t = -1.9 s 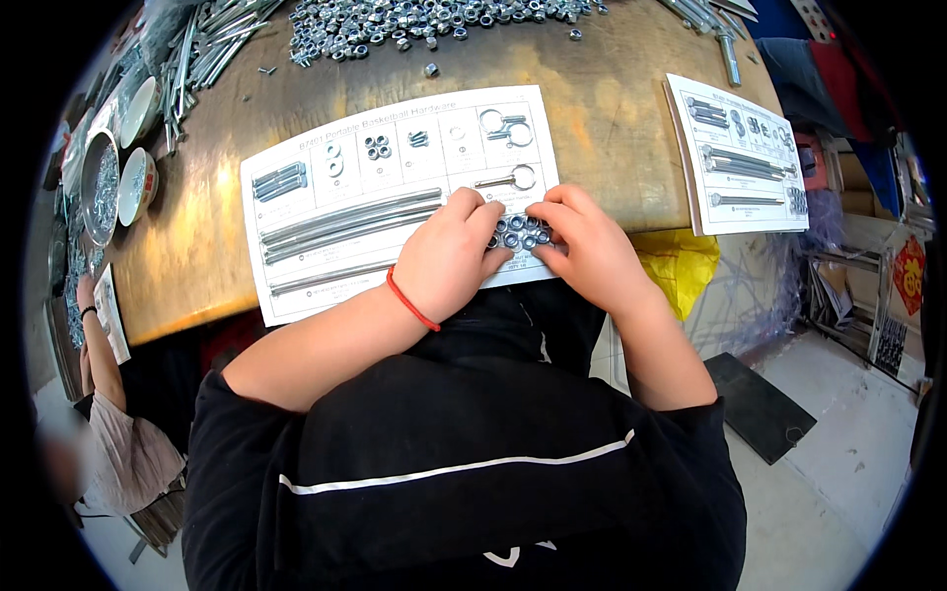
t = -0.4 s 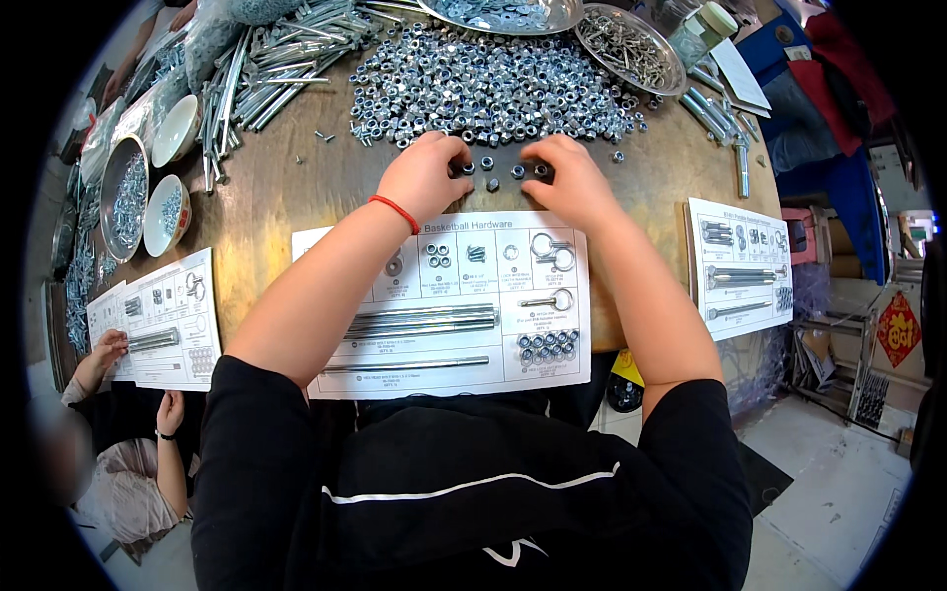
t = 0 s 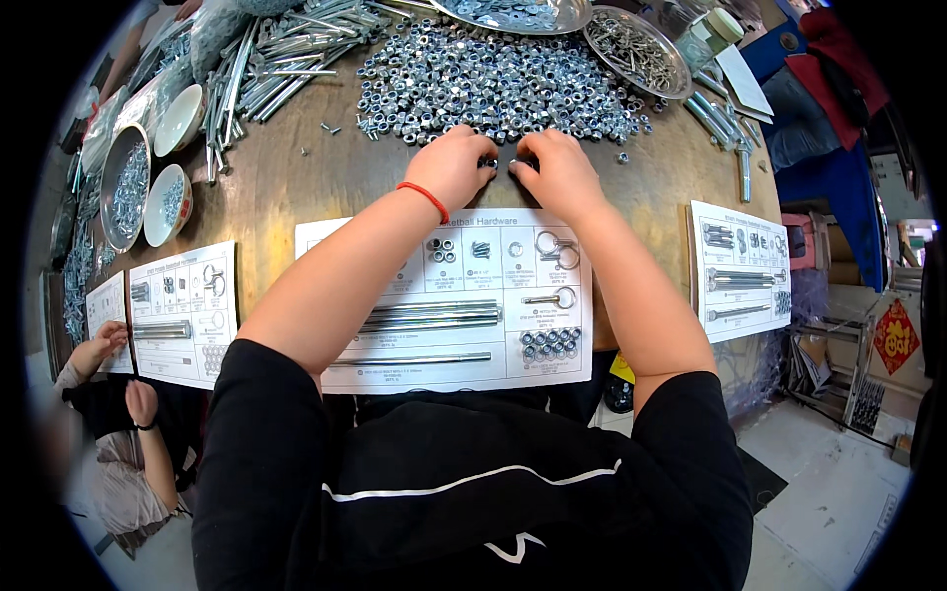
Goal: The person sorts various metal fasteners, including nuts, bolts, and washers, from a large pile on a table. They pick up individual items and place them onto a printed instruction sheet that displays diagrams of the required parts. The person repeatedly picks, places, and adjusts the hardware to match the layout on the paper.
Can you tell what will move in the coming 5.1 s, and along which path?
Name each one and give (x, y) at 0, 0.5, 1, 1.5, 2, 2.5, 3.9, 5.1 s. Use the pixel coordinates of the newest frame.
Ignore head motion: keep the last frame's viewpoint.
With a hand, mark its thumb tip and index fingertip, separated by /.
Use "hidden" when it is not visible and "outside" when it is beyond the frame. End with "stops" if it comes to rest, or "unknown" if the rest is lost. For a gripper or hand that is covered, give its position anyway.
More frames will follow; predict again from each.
printed hardware sheet with fasteners: (444, 303) (444, 303) (444, 303) (444, 303) (444, 303) (446, 301) (743, 283) (749, 272)
small bunch of lock nuts: (487, 163) (476, 196) (534, 368) (539, 358) (532, 364) (532, 364) (532, 364) hidden
small bunch of lock nuts: (522, 163) (528, 182) (555, 370) (568, 357) (562, 358) (562, 358) (562, 358) hidden
left hand: (488, 172)/(489, 160) (479, 212)/(476, 194) (524, 383)/(529, 370) (531, 366)/(533, 346) (439, 362)/(422, 318) (263, 296)/(284, 283) (700, 253)/(703, 254) (150, 370)/(146, 375)
right hand: (514, 173)/(520, 159) (526, 191)/(524, 174) (559, 375)/(558, 362) (552, 362)/(576, 351) (579, 358)/(601, 342) (583, 340)/(597, 310) (810, 297)/(812, 295) (348, 281)/(335, 247)

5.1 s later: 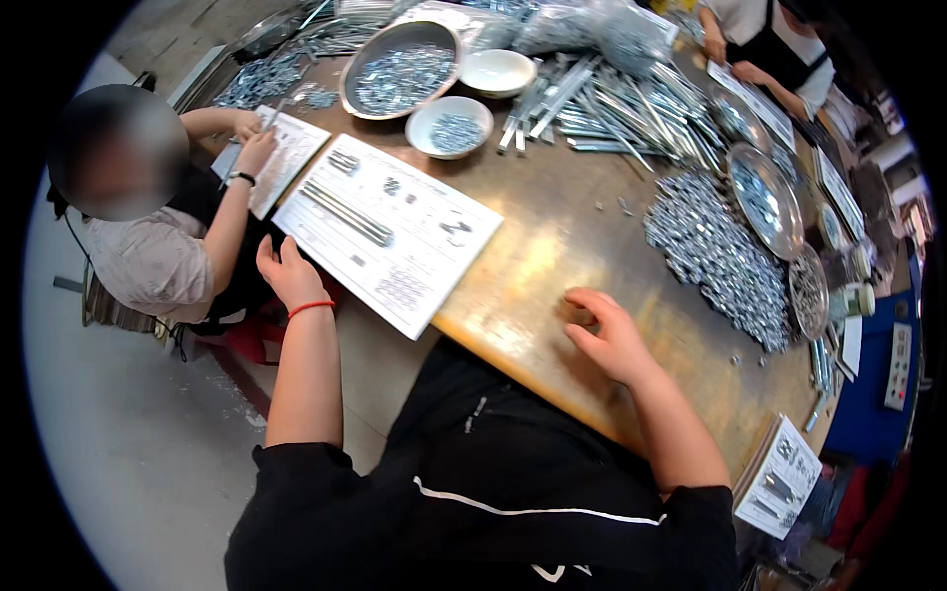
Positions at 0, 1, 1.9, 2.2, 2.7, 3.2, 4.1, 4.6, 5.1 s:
printed hardware sheet with fasteners: (388, 232) (527, 317) (594, 364) stops
small silver screw: (621, 202) (621, 202) (613, 200) (646, 209) (674, 285) (694, 370) (666, 351) (652, 345) (651, 344)
small silver screw: (627, 211) (627, 211) (617, 203) (613, 200) hidden hidden hidden (654, 340) (652, 340)
left hand: (290, 237)/(274, 236) (391, 320)/(388, 307) (591, 209)/(577, 199) (603, 197)/(600, 192) (616, 218)/(612, 213) (651, 344)/(646, 340) (645, 352)/(647, 349) (642, 348)/(653, 330) (559, 299)/(571, 272)
right hand: (574, 327)/(576, 295) (650, 322)/(663, 309) (609, 214)/(620, 214) (643, 216)/(641, 212) (652, 221)/(649, 220) (690, 373)/(692, 372) (663, 359)/(665, 347) (664, 363)/(666, 361) (647, 356)/(654, 347)

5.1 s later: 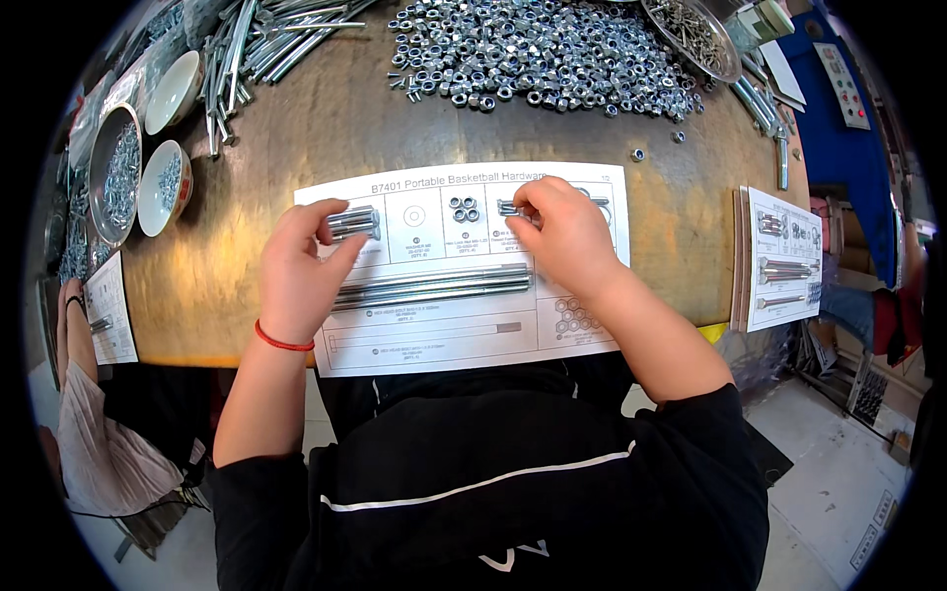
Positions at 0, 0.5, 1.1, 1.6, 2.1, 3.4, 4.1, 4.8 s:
stack of flat washers: hidden hidden hidden outside (396, 193) (401, 295) (420, 316) (395, 314)
left hand: (356, 243)/(343, 207) (295, 227)/(287, 216) (296, 232)/(289, 222) (282, 222)/(276, 204) (379, 138)/(426, 117) (384, 234)/(438, 203) (432, 314)/(466, 302) (414, 333)/(421, 308)
right hand: (516, 225)/(519, 208) (591, 15)/(605, 0) outside outside (425, 207)/(359, 175) (426, 310)/(414, 285) (455, 332)/(445, 305) (437, 222)/(442, 201)

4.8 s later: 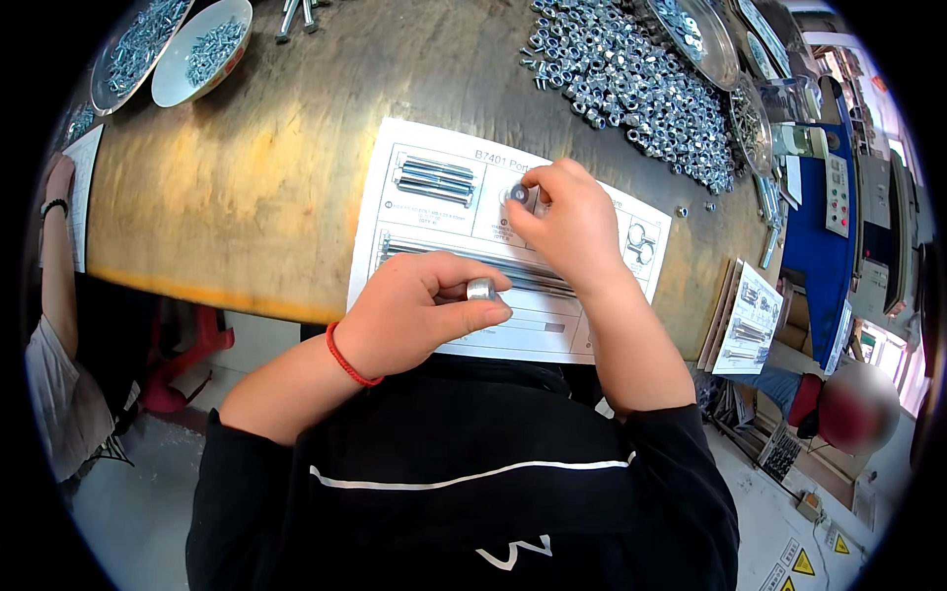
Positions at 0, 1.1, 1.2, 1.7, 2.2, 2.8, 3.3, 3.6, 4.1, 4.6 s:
stack of flat washers: (481, 291) (367, 148) (360, 102) (375, 68) stops
left hand: (489, 315)/(494, 290) (399, 153)/(393, 166) (387, 107)/(362, 129) (414, 21)/(370, 25) outside (480, 328)/(510, 308) (366, 307)/(363, 284) (283, 241)/(280, 223) (282, 242)/(277, 231) (284, 232)/(280, 222)
right hand: (518, 209)/(529, 190) (513, 220)/(530, 213) (504, 217)/(527, 212) (641, 239)/(656, 247) (672, 307)/(678, 310) (555, 341)/(565, 327) (561, 331)/(567, 319) (726, 190)/(727, 196) (729, 137)/(725, 130) (772, 203)/(770, 199)

